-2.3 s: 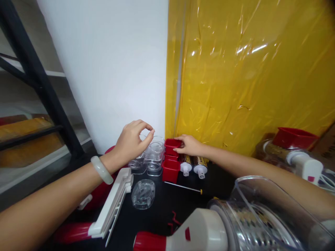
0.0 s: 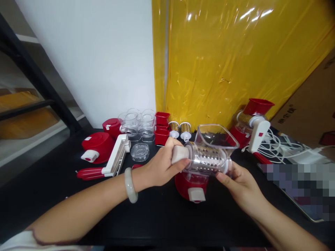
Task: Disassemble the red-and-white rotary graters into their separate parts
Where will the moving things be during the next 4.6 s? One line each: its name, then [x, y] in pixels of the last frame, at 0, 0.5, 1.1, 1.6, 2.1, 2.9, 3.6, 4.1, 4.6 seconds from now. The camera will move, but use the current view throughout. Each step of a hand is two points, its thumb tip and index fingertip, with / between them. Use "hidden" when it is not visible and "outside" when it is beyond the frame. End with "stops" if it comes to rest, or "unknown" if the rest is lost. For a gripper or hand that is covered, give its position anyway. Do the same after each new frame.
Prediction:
white crank handle with red grip: [175, 158] [176, 161] [176, 162] [148, 151] [141, 191] [143, 186] [144, 182] stops
perforated steel grater drum: [208, 160] [210, 163] [210, 163] [231, 163] [220, 165] [235, 135] [200, 132] stops
clear plastic grater housing: [210, 151] [214, 154] [214, 153] [231, 155] [222, 155] [220, 159] stops
left hand: [189, 161]/[183, 150] [189, 166]/[183, 153] [188, 167]/[185, 153] [151, 138]/[156, 136] [154, 155]/[152, 167] [159, 164]/[158, 160] [157, 162]/[158, 153] [156, 162]/[159, 155] [154, 162]/[157, 156]
right hand: [215, 171]/[208, 163] [217, 177]/[213, 171] [215, 176]/[214, 177] [233, 173]/[233, 168] [224, 178]/[222, 172] [237, 125]/[238, 125] [195, 125]/[198, 124] [196, 123]/[198, 123] [197, 132]/[197, 126]

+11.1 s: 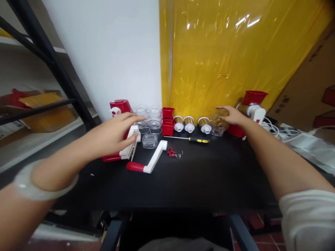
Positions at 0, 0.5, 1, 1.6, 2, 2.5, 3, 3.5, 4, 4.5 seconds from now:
white crank handle with red grip: [154, 160] [152, 157] [153, 159] [155, 154] [154, 151] [156, 150] [157, 149] [159, 149] [158, 148] [157, 146]
perforated steel grater drum: [205, 125] [201, 122] [200, 122] [198, 122] [205, 123] stops
black-and-yellow screwdriver: [189, 139] [189, 139] [189, 139] [189, 139] [187, 137] [189, 137] [212, 126] [209, 128] [208, 128] [205, 129]
left hand: [138, 132]/[145, 118] [165, 143]/[154, 143] [161, 150]/[155, 152] [162, 143]/[158, 146] [160, 138]/[159, 132] unknown
right hand: [218, 116]/[216, 107] [198, 124]/[198, 119] [198, 125]/[197, 120] [197, 126]/[195, 117] [197, 136]/[196, 130] [196, 139]/[197, 137] [227, 118]/[228, 124] [222, 120]/[225, 124] [222, 121]/[225, 123] [221, 122]/[220, 124]

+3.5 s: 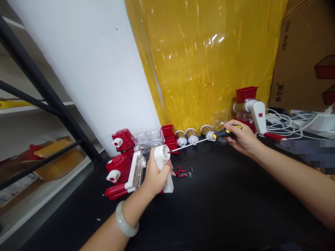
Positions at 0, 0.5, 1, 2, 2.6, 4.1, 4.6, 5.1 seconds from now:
black-and-yellow screwdriver: [211, 137] [210, 138] [208, 139] [206, 143] [206, 143] [205, 139] [206, 139] [205, 141]
right hand: [222, 126]/[227, 128] [221, 127]/[226, 128] [222, 128]/[222, 130] [217, 129]/[217, 136] [216, 131]/[218, 139] [217, 130]/[218, 131] [219, 130]/[219, 128] [217, 130]/[216, 136]

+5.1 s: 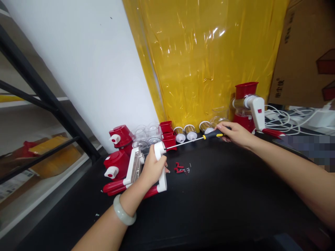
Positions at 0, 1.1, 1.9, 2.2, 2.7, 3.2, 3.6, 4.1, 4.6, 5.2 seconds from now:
white crank handle with red grip: [162, 172] [161, 173] [165, 179] [164, 178] [163, 175] [163, 175] [161, 172] [160, 172] [159, 171] [153, 163]
left hand: [165, 158]/[162, 149] [165, 158]/[163, 150] [169, 164]/[166, 158] [169, 163]/[166, 158] [168, 162]/[165, 155] [167, 161]/[165, 153] [165, 160]/[162, 151] [164, 159]/[161, 151] [163, 158]/[160, 149] [157, 157]/[150, 143]
right hand: [216, 125]/[215, 132] [215, 128]/[214, 132] [214, 129]/[218, 139] [214, 129]/[218, 139] [214, 129]/[220, 137] [214, 131]/[214, 129] [215, 125]/[218, 140] [212, 131]/[216, 138] [216, 130]/[215, 131] [218, 123]/[219, 132]

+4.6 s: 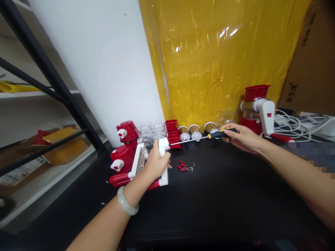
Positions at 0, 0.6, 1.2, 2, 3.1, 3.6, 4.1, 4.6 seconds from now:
white crank handle with red grip: [164, 167] [158, 159] [157, 158] [163, 166] [165, 169] stops
left hand: [168, 155]/[166, 146] [163, 153]/[157, 139] [162, 151]/[156, 138] [167, 152]/[164, 142] [170, 155]/[168, 147] stops
right hand: [223, 130]/[221, 132] [226, 124]/[226, 133] [225, 129]/[222, 127] [230, 121]/[222, 127] [227, 126]/[224, 124] [224, 129]/[222, 128] [225, 132]/[224, 127] [226, 126]/[223, 135]

